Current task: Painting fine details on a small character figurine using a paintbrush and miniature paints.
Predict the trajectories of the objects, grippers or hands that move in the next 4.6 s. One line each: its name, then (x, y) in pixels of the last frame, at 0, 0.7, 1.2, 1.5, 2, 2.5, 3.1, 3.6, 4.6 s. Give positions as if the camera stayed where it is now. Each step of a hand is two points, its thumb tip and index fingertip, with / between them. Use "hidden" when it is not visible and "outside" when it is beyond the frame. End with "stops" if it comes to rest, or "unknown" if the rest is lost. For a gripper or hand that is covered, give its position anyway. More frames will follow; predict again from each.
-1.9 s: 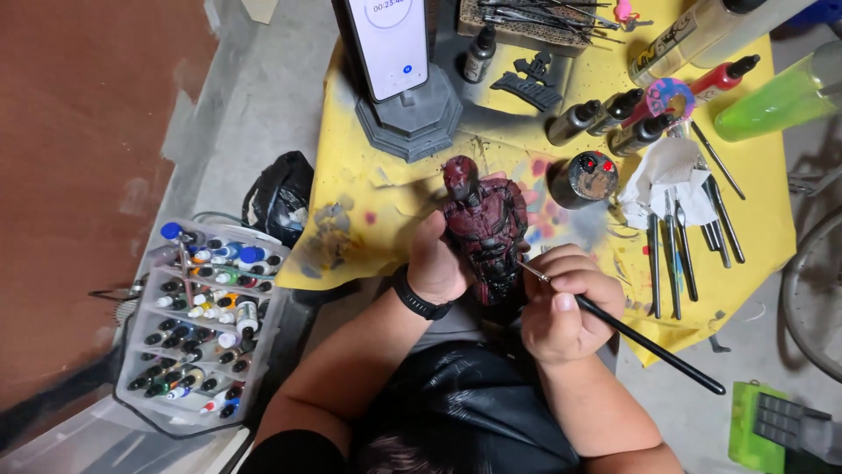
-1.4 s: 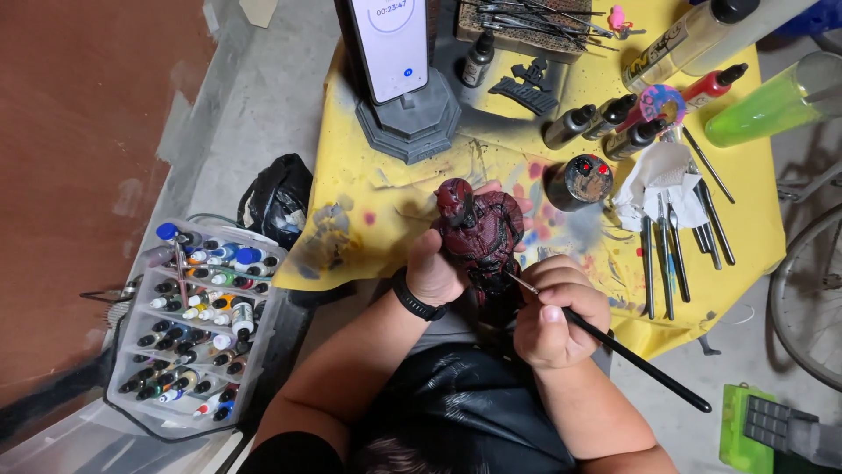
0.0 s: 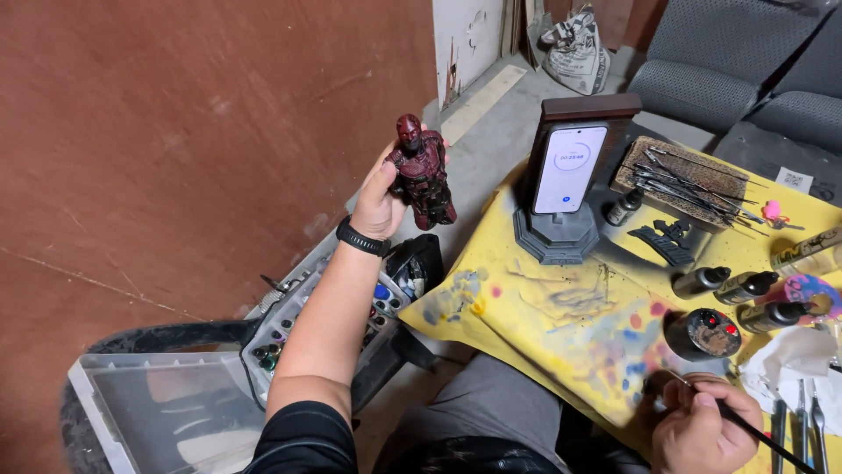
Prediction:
dark red and black figurine: (422, 171) (425, 178) (472, 239) (538, 283) (602, 315) (600, 317) (605, 335) (611, 341) (613, 343)
long black fine-tip paintbrush: (747, 425) (745, 426) (761, 446) (827, 468) (816, 382) (794, 375) (748, 435) (736, 444) (724, 450)
left hand: (392, 164)/(424, 131) (391, 168)/(426, 140) (435, 218)/(497, 202) (505, 245)/(575, 246) (568, 270)/(634, 296) (568, 271)/(634, 299) (594, 293)/(627, 301) (597, 301)/(634, 316) (598, 303)/(633, 318)
right hand: (700, 397)/(699, 393) (697, 393)/(694, 391) (719, 411)/(707, 395) (792, 427)/(772, 409) (766, 344)/(754, 344) (743, 339)/(732, 340) (687, 397)/(693, 387) (674, 401)/(674, 397) (659, 394)/(661, 395)

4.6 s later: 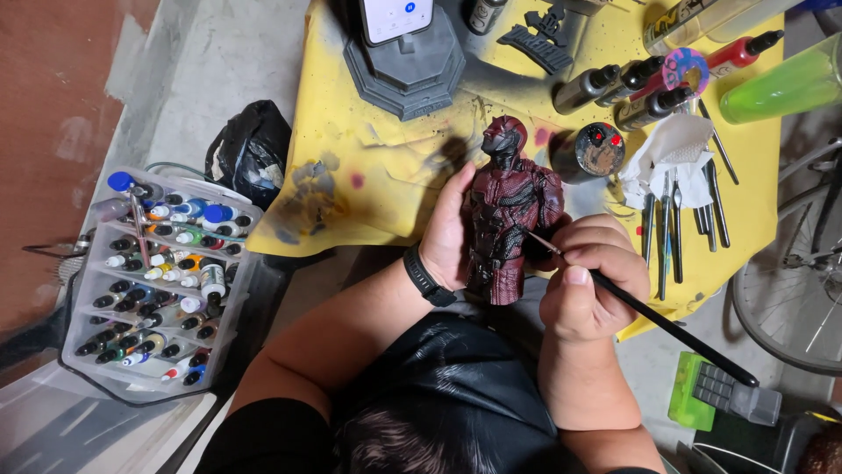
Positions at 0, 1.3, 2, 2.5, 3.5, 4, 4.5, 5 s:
dark red and black figurine: (509, 211) (509, 210) (509, 210) (508, 209) (505, 208) (484, 209) (489, 201) (484, 181)
long black fine-tip paintbrush: (641, 307) (640, 308) (640, 308) (642, 307) (647, 301) (659, 303) (699, 245) (661, 210)
left hand: (484, 167)/(526, 170) (482, 166)/(529, 173) (482, 165)/(527, 172) (485, 164)/(528, 172) (485, 160)/(532, 168) (456, 166)/(521, 178) (429, 156)/(518, 166) (428, 143)/(507, 138)
right hand: (570, 265)/(570, 260) (566, 263)/(567, 257) (567, 262)/(567, 257) (568, 262)/(568, 257) (578, 267)/(575, 261) (600, 276)/(604, 267) (654, 205)/(653, 208) (621, 175)/(620, 170)

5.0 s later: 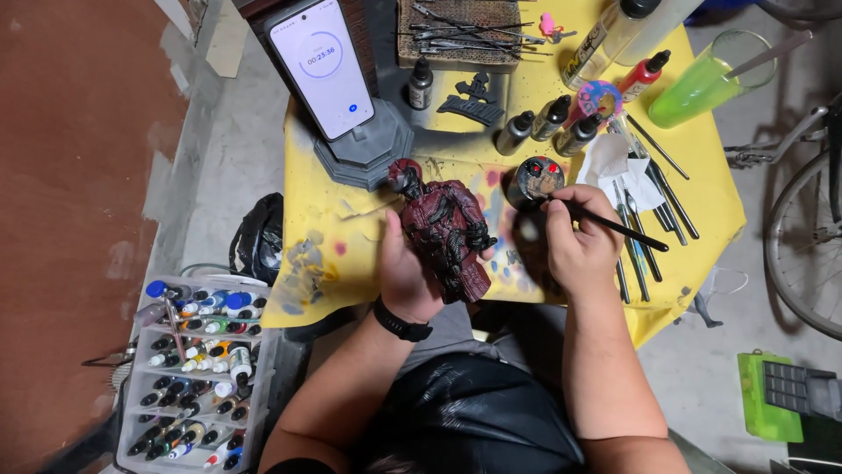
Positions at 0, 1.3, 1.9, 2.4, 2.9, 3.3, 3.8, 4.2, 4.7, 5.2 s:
dark red and black figurine: (441, 229) (468, 227) (459, 239) (461, 257) (456, 262) stops
long black fine-tip paintbrush: (603, 221) (575, 277) (617, 326) (611, 335) (586, 351) stops
left hand: (387, 208)/(450, 190) (437, 254)/(441, 226) (450, 265)/(430, 205) (446, 291)/(438, 230) stops
right hand: (560, 199)/(558, 195) (530, 263)/(559, 244) (626, 336)/(573, 285) (547, 307)/(550, 300) (522, 306)/(522, 302) (519, 307)/(517, 301) stops

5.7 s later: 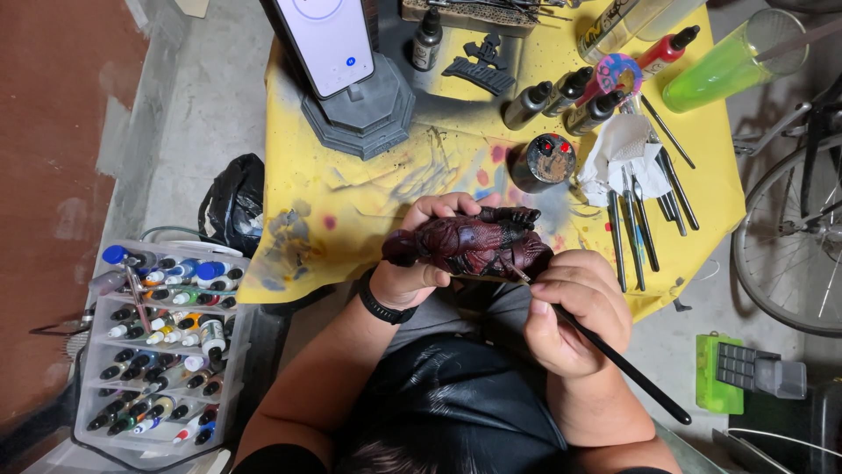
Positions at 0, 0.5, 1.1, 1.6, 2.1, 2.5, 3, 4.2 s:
dark red and black figurine: (467, 248) (466, 240) (455, 216) (457, 215) (462, 204) (474, 201) (471, 208) (466, 212)
long black fine-tip paintbrush: (601, 345) (679, 319) (607, 223) (647, 258) (592, 279) (594, 271) (597, 276) (606, 295)
left hand: (451, 279)/(447, 216) (442, 269)/(447, 209) (447, 250)/(430, 185) (454, 243)/(433, 183) (449, 216)/(440, 180) (455, 209)/(454, 192) (455, 223)/(452, 187) (454, 225)/(462, 182)
right hand: (534, 295)/(532, 289) (625, 288)/(627, 279) (565, 193)/(567, 187) (594, 233)/(598, 226) (549, 257)/(562, 248) (565, 251)/(576, 245) (563, 255)/(576, 247) (549, 264)/(554, 261)

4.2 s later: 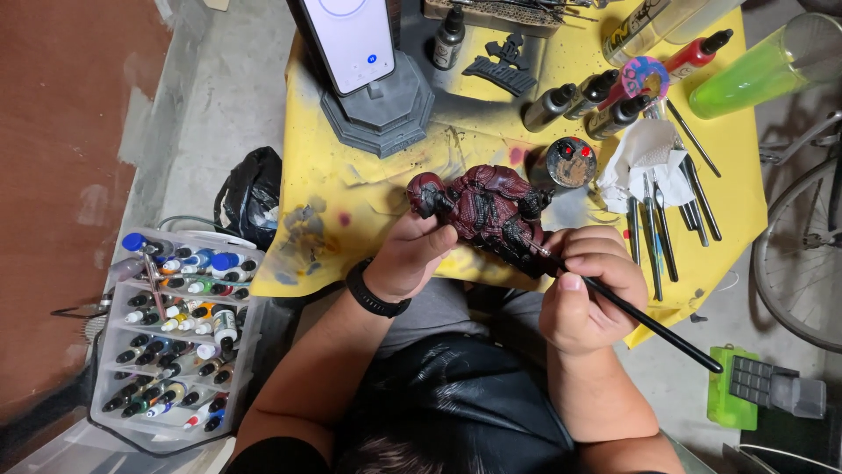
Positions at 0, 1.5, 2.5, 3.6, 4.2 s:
long black fine-tip paintbrush: (625, 305) (602, 300) stops
right hand: (566, 271)/(572, 268) (550, 265)/(556, 262) (555, 264)/(560, 263) stops

